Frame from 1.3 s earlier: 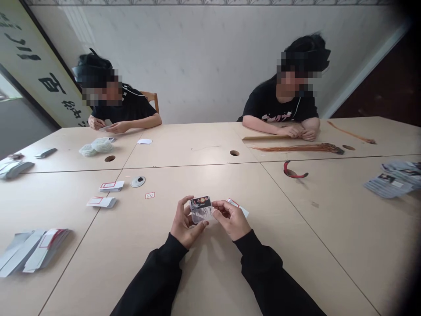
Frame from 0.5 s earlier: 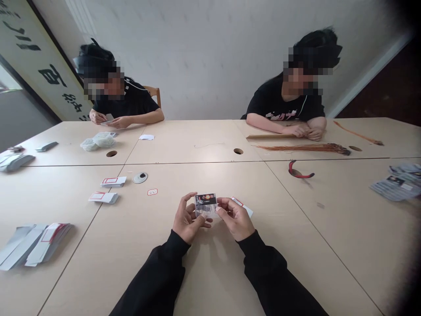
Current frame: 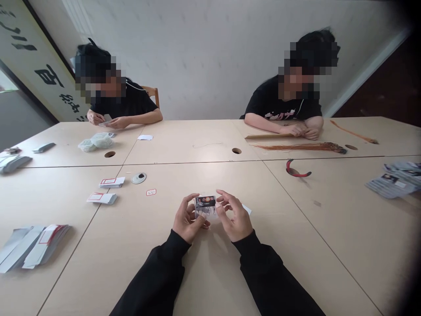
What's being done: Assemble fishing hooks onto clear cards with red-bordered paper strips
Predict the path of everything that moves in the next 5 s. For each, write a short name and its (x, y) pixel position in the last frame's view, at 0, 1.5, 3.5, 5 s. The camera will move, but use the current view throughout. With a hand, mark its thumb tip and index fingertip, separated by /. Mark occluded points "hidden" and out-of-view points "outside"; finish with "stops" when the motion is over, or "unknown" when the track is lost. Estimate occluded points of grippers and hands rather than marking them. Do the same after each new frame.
right hand: (219, 205)/(216, 192) (222, 202)/(218, 196) (222, 203)/(221, 207) (223, 204)/(222, 203)

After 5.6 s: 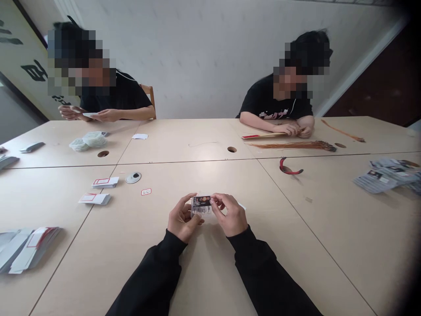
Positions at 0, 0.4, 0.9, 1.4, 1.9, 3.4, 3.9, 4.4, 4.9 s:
left hand: (204, 213)/(196, 195) (204, 212)/(196, 195) (204, 212)/(196, 194) (204, 211)/(195, 194) (203, 211)/(195, 195) (200, 216)/(200, 198) (201, 216)/(200, 197) (201, 218)/(204, 200) (201, 216)/(200, 197)
right hand: (215, 200)/(211, 199) (216, 200)/(212, 197) (215, 199)/(210, 198) (215, 201)/(211, 201) (215, 201)/(211, 201) (218, 201)/(217, 205) (218, 204)/(217, 206) (220, 204)/(218, 206) (218, 201)/(216, 202)

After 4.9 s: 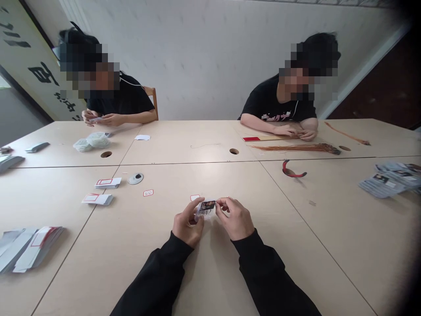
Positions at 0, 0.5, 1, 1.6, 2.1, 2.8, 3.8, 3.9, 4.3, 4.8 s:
left hand: (203, 219)/(202, 199) (202, 221)/(208, 202) (202, 219)/(202, 199) (204, 216)/(199, 197) (205, 213)/(198, 196) (204, 214)/(199, 196) (207, 211)/(196, 194) stops
right hand: (220, 203)/(218, 205) (222, 205)/(222, 209) (220, 205)/(218, 206) (220, 204)/(216, 208) (219, 206)/(218, 204) (216, 205)/(214, 208) (217, 205)/(215, 204) (218, 205)/(215, 206) (213, 208)/(211, 211) (209, 211)/(213, 206)

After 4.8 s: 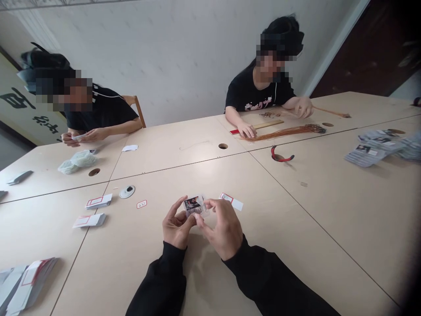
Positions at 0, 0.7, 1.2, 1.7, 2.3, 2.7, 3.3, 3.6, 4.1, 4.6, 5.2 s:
clear plastic card with dark printed label: (195, 207) (197, 208) (199, 208) (199, 208) (201, 212) (197, 212) (200, 221) (199, 223) (198, 224) stops
left hand: (198, 212)/(186, 197) (202, 215)/(190, 200) (203, 214)/(192, 200) (202, 213)/(191, 199) (207, 215)/(193, 200) (196, 211)/(189, 200) (198, 213)/(199, 203) stops
right hand: (201, 213)/(204, 208) (208, 211)/(204, 211) (206, 215)/(202, 214) (205, 215)/(202, 214) (211, 206)/(214, 194) (212, 206)/(209, 202) (209, 211)/(202, 211) (208, 212)/(202, 213) (208, 214)/(202, 215) stops

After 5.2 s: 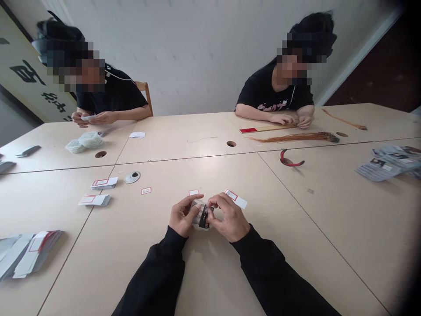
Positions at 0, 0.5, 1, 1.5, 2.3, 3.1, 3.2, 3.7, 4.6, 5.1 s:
clear plastic card with dark printed label: (201, 216) (202, 215) (201, 213) (203, 204) (202, 203) (203, 201) (203, 200) (203, 201) stops
left hand: (201, 204)/(203, 197) (200, 204)/(201, 197) (200, 203)/(200, 196) (206, 207)/(204, 203) (203, 206)/(201, 206) (204, 205)/(201, 207) (204, 206)/(202, 208) (206, 203)/(197, 207) (206, 206)/(208, 198) (209, 203)/(207, 199)
right hand: (214, 210)/(207, 207) (213, 209)/(204, 205) (212, 207)/(206, 206) (210, 202)/(211, 205) (208, 202)/(209, 204) (210, 199)/(209, 203) (209, 199)/(209, 204) (211, 202)/(210, 205) (214, 200)/(213, 203) (215, 200)/(214, 202)

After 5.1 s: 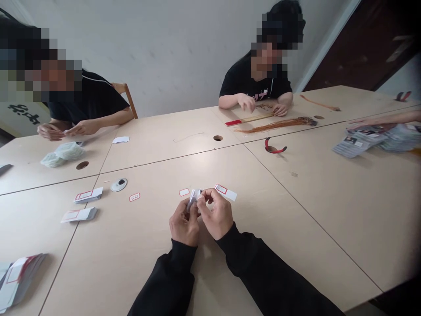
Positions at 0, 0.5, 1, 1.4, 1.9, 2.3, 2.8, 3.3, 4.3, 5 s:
left hand: (197, 202)/(196, 197) (194, 199)/(193, 195) (197, 200)/(195, 194) (197, 199)/(196, 195) (196, 200)/(196, 194) (195, 199)/(194, 194) (197, 201)/(192, 194) (194, 200)/(191, 194) (190, 198)/(190, 194) (182, 194)/(184, 195)
right hand: (202, 198)/(202, 200) (200, 197)/(198, 199) (197, 197)/(199, 201) (196, 197)/(197, 201) (195, 197)/(196, 200) (195, 197)/(195, 200) (197, 193)/(198, 195) (198, 192)/(198, 195) (202, 190)/(207, 181) (195, 198)/(197, 198)

